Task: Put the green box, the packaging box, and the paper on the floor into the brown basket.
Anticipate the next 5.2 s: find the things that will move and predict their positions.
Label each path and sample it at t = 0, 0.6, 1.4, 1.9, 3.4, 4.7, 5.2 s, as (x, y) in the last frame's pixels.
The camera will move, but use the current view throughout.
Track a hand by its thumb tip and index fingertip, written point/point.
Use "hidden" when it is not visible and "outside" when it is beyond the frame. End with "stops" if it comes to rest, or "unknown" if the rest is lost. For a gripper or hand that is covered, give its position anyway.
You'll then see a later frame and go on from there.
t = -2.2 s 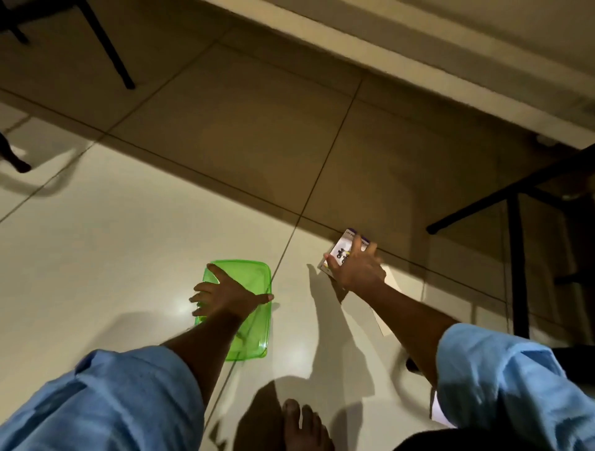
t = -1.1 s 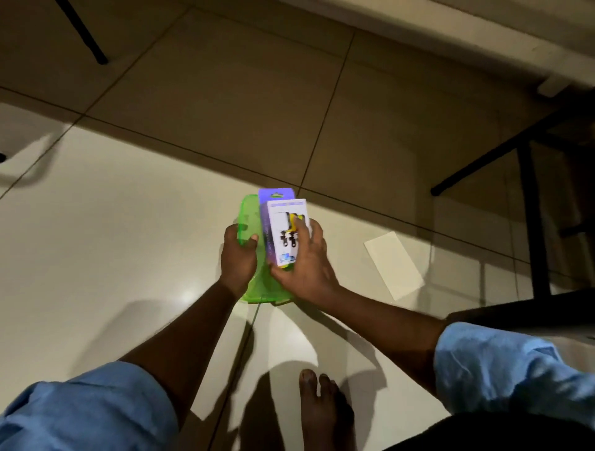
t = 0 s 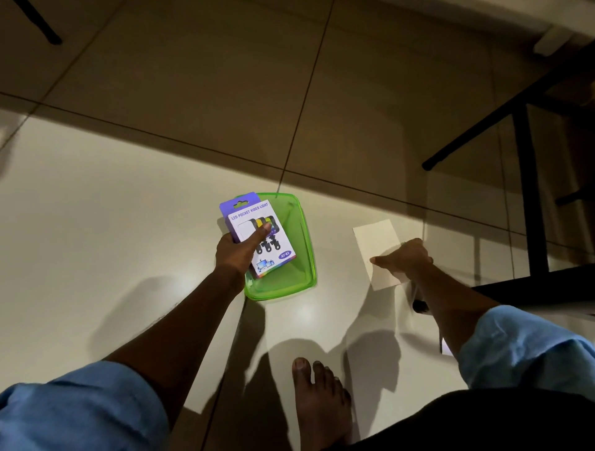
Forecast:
translucent green plastic box: (281, 247) (299, 262) (330, 297) (324, 291) hidden hidden hidden
white and purple packaging box: (259, 236) (267, 243) (301, 274) (293, 267) hidden hidden hidden
beige paper envelope: (380, 254) (293, 245) (326, 293) (318, 285) hidden hidden hidden
white paper with handwriting: (447, 344) (447, 344) (447, 344) (466, 347) hidden hidden hidden
left hand: (269, 228)/(261, 228) (285, 233)/(278, 236) (326, 281)/(314, 266) (318, 273)/(308, 260) unknown
right hand: (372, 258)/(409, 253) (305, 238)/(314, 237) (435, 328)/(435, 320) (346, 347)/(342, 342) unknown

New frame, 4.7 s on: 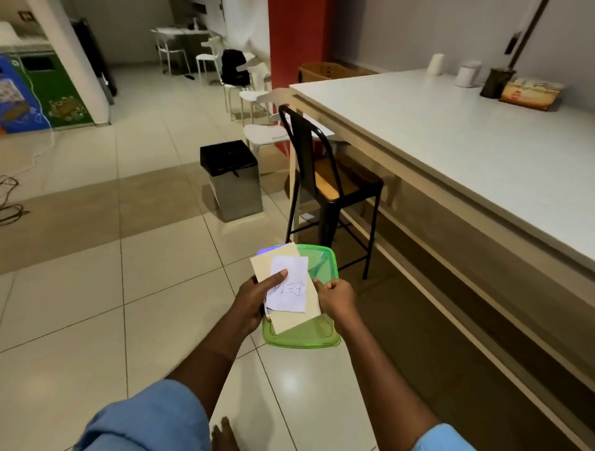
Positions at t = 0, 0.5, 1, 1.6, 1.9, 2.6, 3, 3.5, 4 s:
translucent green plastic box: (305, 299) (230, 215) (221, 166) (223, 125) (234, 110) (266, 85) (283, 59) (318, 48) (319, 70)
white and purple packaging box: (276, 281) (207, 209) (204, 163) (212, 122) (227, 105) (262, 80) hidden hidden hidden
beige paper envelope: (286, 288) (217, 210) (212, 164) (216, 124) (229, 110) (264, 84) (282, 60) (303, 44) (313, 53)
white paper with handwriting: (287, 284) (212, 201) (207, 153) (213, 114) (226, 100) (261, 75) (280, 52) (299, 36) (309, 44)
left hand: (284, 274)/(284, 271) (214, 201)/(220, 204) (209, 152)/(211, 157) (216, 119)/(219, 121) (229, 101)/(233, 106) (265, 76)/(268, 80) (283, 53)/(287, 56) (302, 38)/(304, 39) (311, 45)/(314, 49)
right hand: (311, 277)/(324, 291) (245, 216)/(246, 211) (230, 165)/(233, 159) (231, 129)/(231, 124) (242, 114)/(242, 108) (275, 91)/(277, 85) (293, 65)/(293, 59) (330, 52)/(331, 48) (329, 74)/(327, 69)

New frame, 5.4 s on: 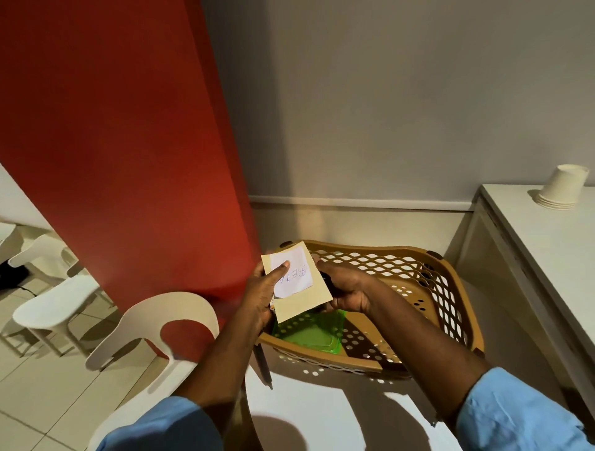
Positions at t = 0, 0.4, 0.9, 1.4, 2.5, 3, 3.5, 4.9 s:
white and purple packaging box: (309, 283) (323, 279) (367, 293) (362, 300) stops
beige paper envelope: (297, 283) (309, 292) (306, 295) (313, 297) (410, 302) (402, 312) stops
white paper with handwriting: (291, 272) (299, 275) (297, 275) (302, 280) (325, 294) (330, 294) (363, 324) (377, 348)
left hand: (290, 266)/(285, 260) (294, 267)/(292, 261) (296, 270)/(292, 264) (301, 273)/(300, 266) (320, 283)/(320, 280) (324, 292)/(321, 289) (341, 296)/(323, 296) (343, 298)/(331, 274)
right hand: (310, 264)/(302, 277) (330, 260)/(318, 277) (368, 284)/(379, 288) (365, 288)/(375, 298) (427, 291)/(424, 294) (406, 285)/(408, 286) (381, 321)/(382, 313) (371, 298)/(400, 267)

